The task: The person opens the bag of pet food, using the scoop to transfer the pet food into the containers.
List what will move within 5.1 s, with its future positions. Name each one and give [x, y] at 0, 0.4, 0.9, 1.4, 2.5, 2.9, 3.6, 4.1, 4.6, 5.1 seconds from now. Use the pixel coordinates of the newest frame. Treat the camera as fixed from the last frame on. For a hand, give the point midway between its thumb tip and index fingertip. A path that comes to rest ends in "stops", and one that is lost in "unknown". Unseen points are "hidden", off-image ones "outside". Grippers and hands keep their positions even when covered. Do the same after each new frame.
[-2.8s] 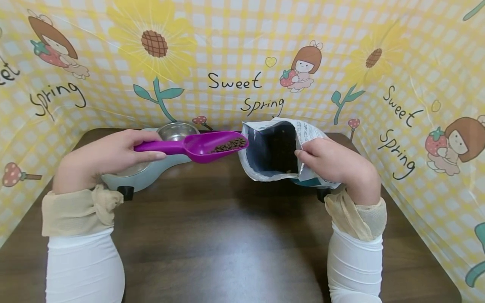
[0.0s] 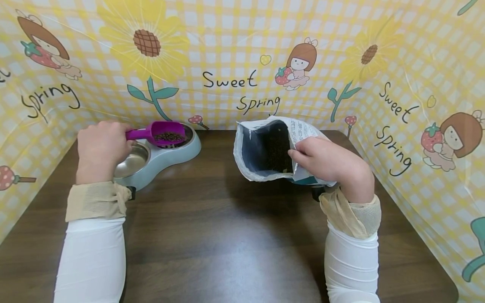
purple plastic scoop: [158, 134] [158, 133] [156, 127] [154, 124] [161, 120] [165, 121] [182, 129] [211, 152] [228, 156] [249, 155]
left hand: [126, 137] [124, 136] [123, 130] [119, 123] [128, 136] [133, 143] [141, 149] [166, 163] [187, 165] [211, 162]

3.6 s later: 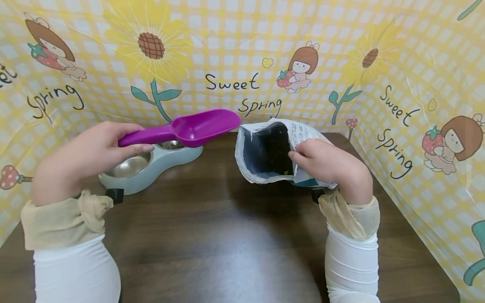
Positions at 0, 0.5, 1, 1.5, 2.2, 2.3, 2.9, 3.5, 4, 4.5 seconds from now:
purple plastic scoop: [185, 130] [213, 153] [230, 157] [251, 156] [256, 152] [257, 151] [259, 157] [256, 162] stops
left hand: [145, 149] [169, 164] [190, 166] [213, 163] [233, 152] [235, 152] [238, 159] [235, 164] [233, 168] [232, 168]

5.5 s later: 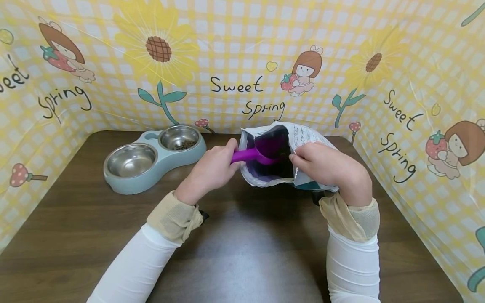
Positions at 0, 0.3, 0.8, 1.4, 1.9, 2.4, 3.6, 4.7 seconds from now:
purple plastic scoop: [260, 153] [258, 152] [252, 150] [248, 151] [243, 150] [231, 154] [159, 134] [152, 136]
left hand: [232, 159] [230, 159] [220, 156] [213, 155] [207, 155] [194, 158] [124, 146] [120, 143]

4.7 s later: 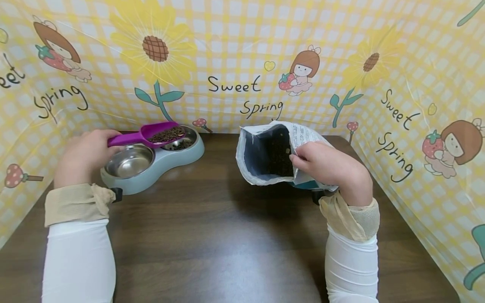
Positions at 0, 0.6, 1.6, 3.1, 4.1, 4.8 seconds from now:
purple plastic scoop: [149, 136] [158, 135] [164, 134] [156, 127] [169, 123] [215, 148]
left hand: [117, 143] [125, 139] [127, 133] [120, 125] [134, 134] [176, 157]

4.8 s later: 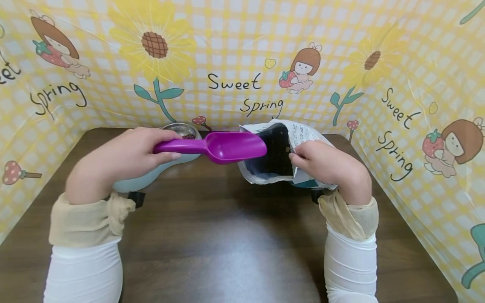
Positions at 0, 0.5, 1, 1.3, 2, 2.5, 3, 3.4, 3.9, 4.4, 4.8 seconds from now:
purple plastic scoop: [215, 146] [245, 150] [253, 151] [257, 151] [259, 159] [257, 164] [262, 162] [259, 160] [258, 155] [256, 155] [253, 155]
left hand: [175, 156] [208, 154] [228, 147] [234, 151] [237, 157] [233, 165] [232, 165] [230, 165] [231, 161] [227, 162] [223, 162]

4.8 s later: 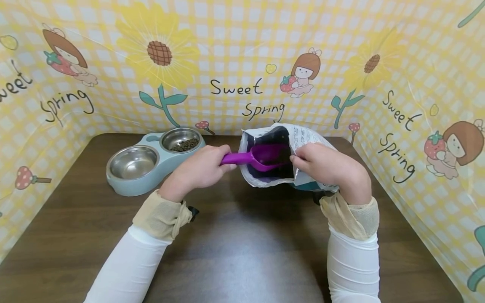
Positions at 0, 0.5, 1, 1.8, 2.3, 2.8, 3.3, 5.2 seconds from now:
purple plastic scoop: [255, 158] [252, 159] [251, 158] [249, 157] [241, 156] [214, 150] [166, 141] [101, 161]
left hand: [225, 165] [220, 165] [218, 165] [216, 164] [204, 164] [178, 159] [131, 153] [57, 167]

